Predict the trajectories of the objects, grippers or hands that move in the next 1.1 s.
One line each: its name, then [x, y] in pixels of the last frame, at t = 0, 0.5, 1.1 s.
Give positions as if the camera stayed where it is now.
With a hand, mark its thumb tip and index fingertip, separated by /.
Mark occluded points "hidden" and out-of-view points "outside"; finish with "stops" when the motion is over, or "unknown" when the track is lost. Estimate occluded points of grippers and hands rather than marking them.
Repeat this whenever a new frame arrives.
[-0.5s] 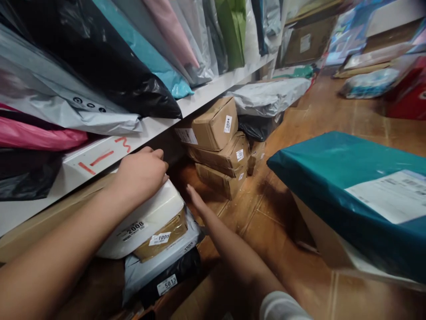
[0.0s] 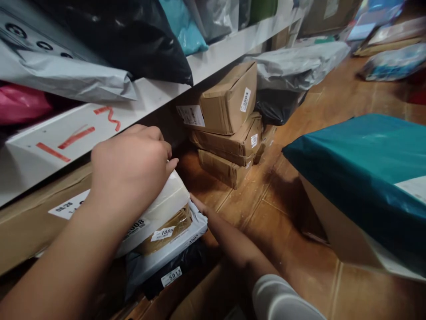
long flat brown cardboard box: [63, 203] [73, 189] [61, 205]
left hand: [177, 157]/[163, 163] [170, 150]/[159, 155] [156, 161]/[153, 132]
right hand: [188, 193]/[182, 209] [184, 186]/[182, 190] [186, 198]/[182, 198]

